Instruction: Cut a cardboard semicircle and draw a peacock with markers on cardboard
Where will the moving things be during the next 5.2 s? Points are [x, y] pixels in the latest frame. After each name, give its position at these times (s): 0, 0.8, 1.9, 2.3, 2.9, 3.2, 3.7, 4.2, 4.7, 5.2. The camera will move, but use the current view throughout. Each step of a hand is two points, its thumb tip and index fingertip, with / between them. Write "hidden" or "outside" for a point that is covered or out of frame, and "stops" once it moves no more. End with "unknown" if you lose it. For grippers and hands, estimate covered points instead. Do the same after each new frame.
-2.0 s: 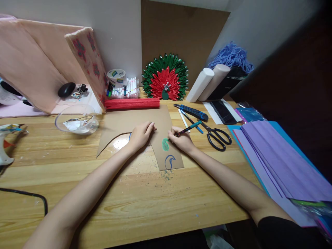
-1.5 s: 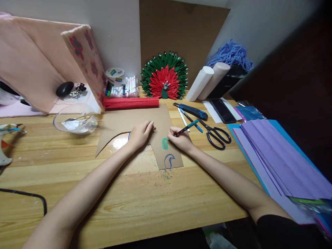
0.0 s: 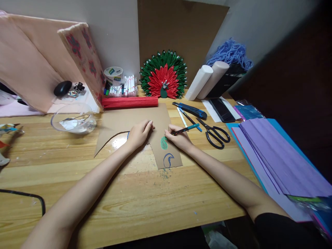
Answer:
right hand: [165, 132]/[173, 137] [162, 134]/[169, 138] [160, 137]/[167, 141] [159, 142]/[167, 144] [166, 126]/[168, 130] [163, 131]/[170, 136] [165, 132]/[172, 136] stops

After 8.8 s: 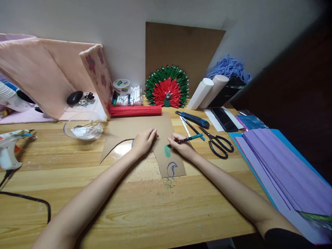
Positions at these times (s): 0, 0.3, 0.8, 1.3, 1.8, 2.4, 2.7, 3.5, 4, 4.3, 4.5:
left hand: [156, 131]/[158, 137] [156, 131]/[158, 137] [156, 131]/[158, 136] [156, 131]/[158, 136] [156, 131]/[158, 137] [156, 132]/[158, 138] [160, 137]/[159, 143] [162, 137]/[162, 144] stops
right hand: [168, 140]/[174, 146] [168, 141]/[174, 148] [167, 143]/[174, 148] [167, 143]/[173, 149] [173, 133]/[177, 139] [171, 137]/[175, 138] [170, 137]/[172, 137] [167, 139]/[175, 145] [167, 141]/[174, 146] stops

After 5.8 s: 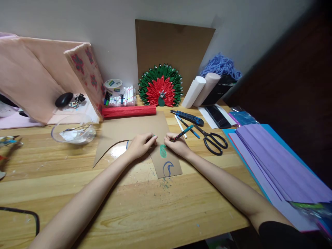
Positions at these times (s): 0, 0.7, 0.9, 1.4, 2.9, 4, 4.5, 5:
green marker with black barrel: [182, 133] [181, 133] [181, 133] [184, 133] [187, 136] [178, 138] [179, 139] [127, 91]
left hand: [157, 138]/[157, 145] [157, 138]/[157, 145] [157, 138]/[157, 145] [157, 138]/[157, 145] [155, 137]/[155, 141] [158, 146]/[156, 145] [159, 145]/[158, 153] [117, 97]/[119, 95]
right hand: [165, 139]/[171, 144] [165, 142]/[172, 145] [166, 141]/[171, 145] [165, 137]/[171, 143] [167, 132]/[171, 137] [164, 138]/[167, 142] [163, 144]/[165, 144] [124, 93]/[132, 101]

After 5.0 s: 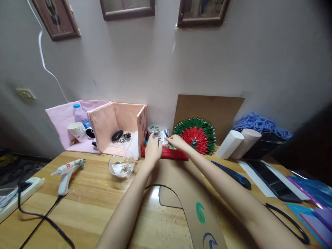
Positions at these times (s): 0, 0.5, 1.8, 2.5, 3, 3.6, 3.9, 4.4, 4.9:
blue marker with black barrel: hidden hidden [147, 125] [225, 159] [233, 216] [228, 209] [230, 210] [230, 208] [240, 208]
left hand: [161, 142]/[161, 140] [154, 146]/[151, 144] [148, 129]/[148, 127] [201, 169]/[199, 172] [186, 173]/[187, 182] [187, 175]/[187, 183] [187, 175]/[188, 183] [200, 195]/[200, 194] [208, 200]/[205, 203]
right hand: [164, 137]/[170, 145] [154, 136]/[153, 133] [162, 135]/[161, 133] [202, 157]/[200, 158] [210, 215]/[209, 210] [209, 213]/[207, 211] [209, 213]/[210, 212] [217, 200]/[208, 195] [218, 201]/[215, 203]

